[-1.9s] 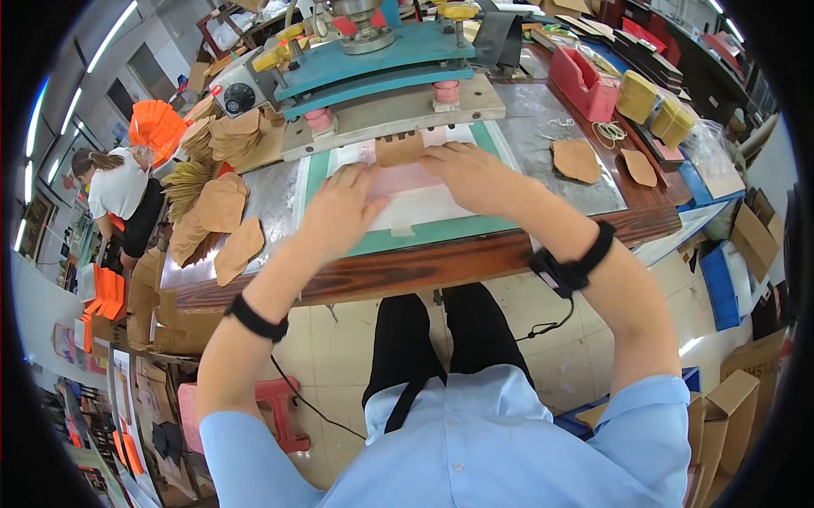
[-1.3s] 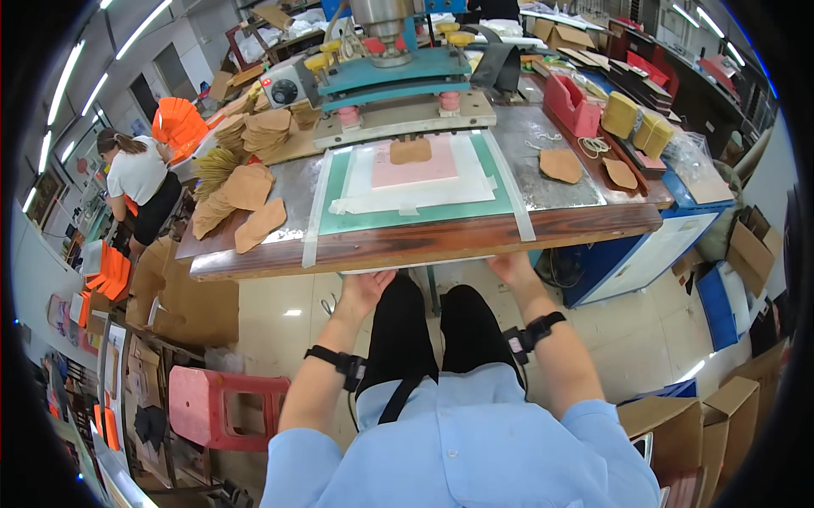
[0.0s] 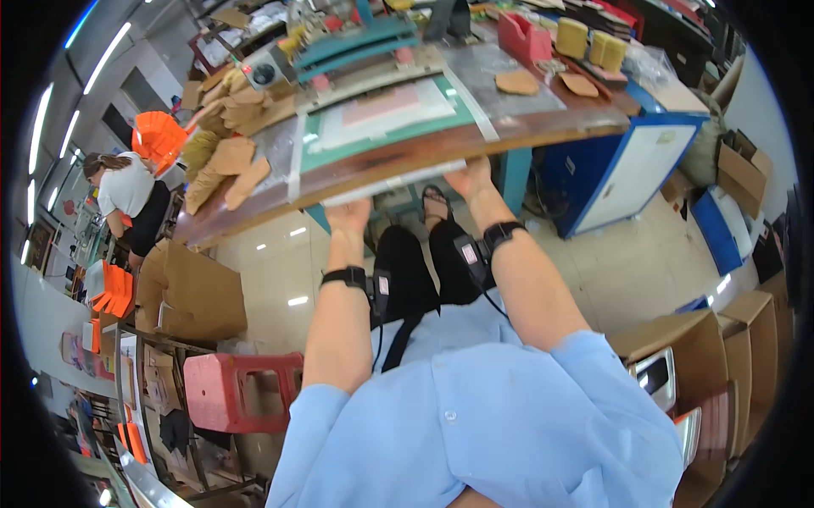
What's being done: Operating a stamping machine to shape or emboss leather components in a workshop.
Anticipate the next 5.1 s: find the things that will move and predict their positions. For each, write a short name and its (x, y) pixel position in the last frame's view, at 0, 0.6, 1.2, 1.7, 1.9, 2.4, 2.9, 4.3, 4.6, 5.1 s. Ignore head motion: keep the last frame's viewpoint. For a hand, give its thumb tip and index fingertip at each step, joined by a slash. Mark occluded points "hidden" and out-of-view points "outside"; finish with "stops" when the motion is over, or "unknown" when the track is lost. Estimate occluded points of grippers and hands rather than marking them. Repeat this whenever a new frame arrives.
tan leather piece: (377, 91) (377, 91) (377, 91) (377, 91) (377, 91) (377, 91) (377, 91) (377, 91) (375, 95) (274, 159)
left hand: (328, 185)/(338, 168) (325, 179)/(336, 160) (327, 180)/(339, 160) (326, 179)/(337, 158) (325, 181)/(336, 162) (325, 182)/(337, 162) (335, 183)/(342, 166) (339, 139)/(354, 143) (340, 130)/(349, 131) (259, 154)/(261, 152)
right hand: (479, 138)/(455, 128) (474, 136)/(457, 126) (475, 138)/(460, 126) (477, 136)/(456, 126) (475, 136)/(457, 126) (474, 138)/(459, 125) (476, 143)/(459, 131) (392, 127)/(387, 121) (381, 118)/(381, 106) (466, 99)/(465, 96)

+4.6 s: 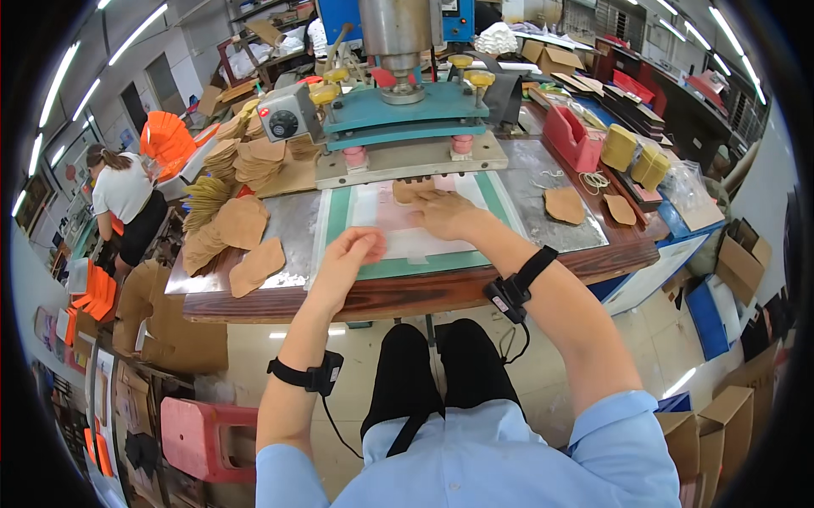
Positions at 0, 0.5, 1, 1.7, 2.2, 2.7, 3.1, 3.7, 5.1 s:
tan leather piece: (411, 190) (287, 245) (259, 266) stops
tan leather piece: (565, 204) (565, 204) (560, 201) (431, 210) (411, 195) (413, 194) (414, 195) (412, 195) (412, 188)
left hand: (371, 236)/(379, 235) (271, 235)/(272, 230) (352, 242)/(354, 226) (421, 256)/(417, 229) (418, 231)/(399, 204) (423, 231)/(403, 204) (421, 230)/(403, 204) (411, 229)/(398, 205) (355, 297)/(372, 291)
right hand: (413, 218)/(412, 199) (513, 225)/(512, 219) (567, 216)/(567, 212) (439, 247)/(437, 235) (427, 225)/(425, 206) (434, 227)/(432, 203) (436, 222)/(435, 206) (437, 217)/(435, 207) (503, 270)/(487, 267)

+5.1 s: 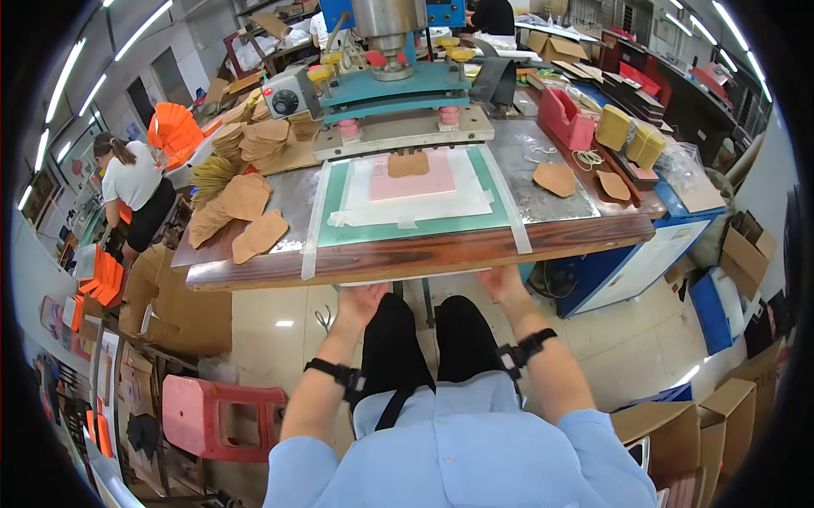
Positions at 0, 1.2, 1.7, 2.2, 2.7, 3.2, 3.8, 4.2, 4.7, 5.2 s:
left hand: (352, 269)/(368, 264) (346, 249)/(352, 235) (356, 247)/(365, 229) (356, 244)/(365, 227) (376, 251)/(368, 236) (342, 252)/(353, 232) (340, 251)/(352, 233) stops
right hand: (497, 244)/(482, 241) (502, 234)/(482, 221) (506, 216)/(492, 209) (507, 215)/(492, 207) (492, 230)/(480, 220) stops

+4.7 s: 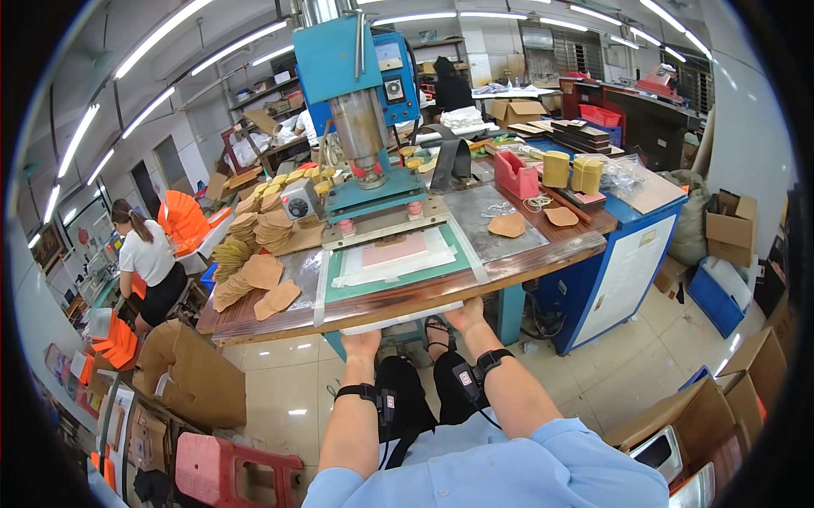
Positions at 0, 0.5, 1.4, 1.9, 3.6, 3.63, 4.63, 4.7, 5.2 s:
tan leather piece: (394, 239) (394, 239) (388, 235) (338, 273) (279, 299) stops
tan leather piece: (506, 225) (506, 225) (506, 225) (506, 225) (393, 246) (391, 245) (392, 238) stops
left hand: (344, 315)/(352, 299) (341, 314)/(350, 301) (364, 271)/(375, 275) (320, 276)/(319, 275) (394, 276)/(386, 256) (394, 275)/(385, 255) (393, 263)/(383, 246) (394, 263)/(384, 247) (387, 262)/(380, 249)
right hand: (470, 283)/(454, 275) (469, 282)/(451, 274) (390, 257)/(391, 248) (425, 271)/(421, 265) (411, 275)/(408, 262) (410, 275)/(407, 261) (416, 255)/(408, 249) stops

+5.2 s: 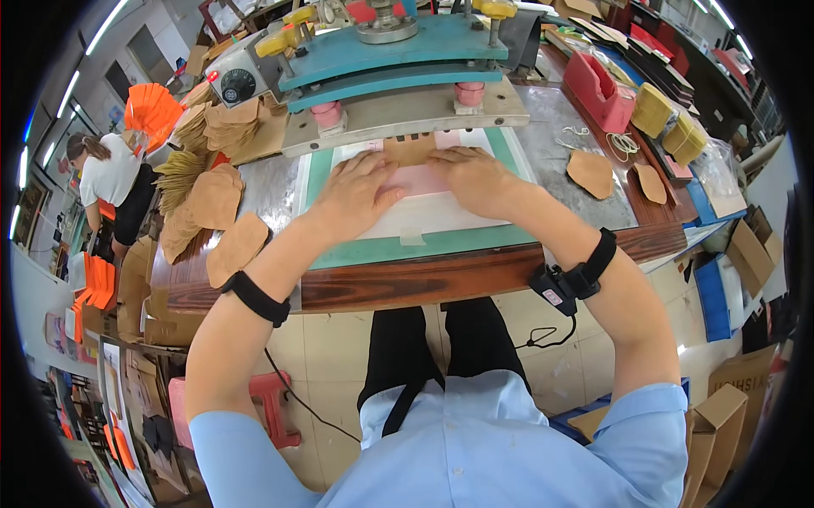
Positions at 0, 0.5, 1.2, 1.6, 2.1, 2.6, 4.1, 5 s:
left hand: (402, 193)/(391, 163) (399, 191)/(388, 164) (404, 191)/(389, 166) (403, 193)/(387, 164) (420, 405)/(422, 400) (412, 334)/(415, 319) (433, 416)/(441, 402) (338, 252)/(354, 234)
right hand: (456, 178)/(435, 161) (458, 176)/(434, 160) (461, 177)/(436, 158) (461, 176)/(436, 159) (514, 361)/(494, 359) (503, 345)/(481, 335) (485, 381)/(467, 380) (511, 227)/(488, 211)

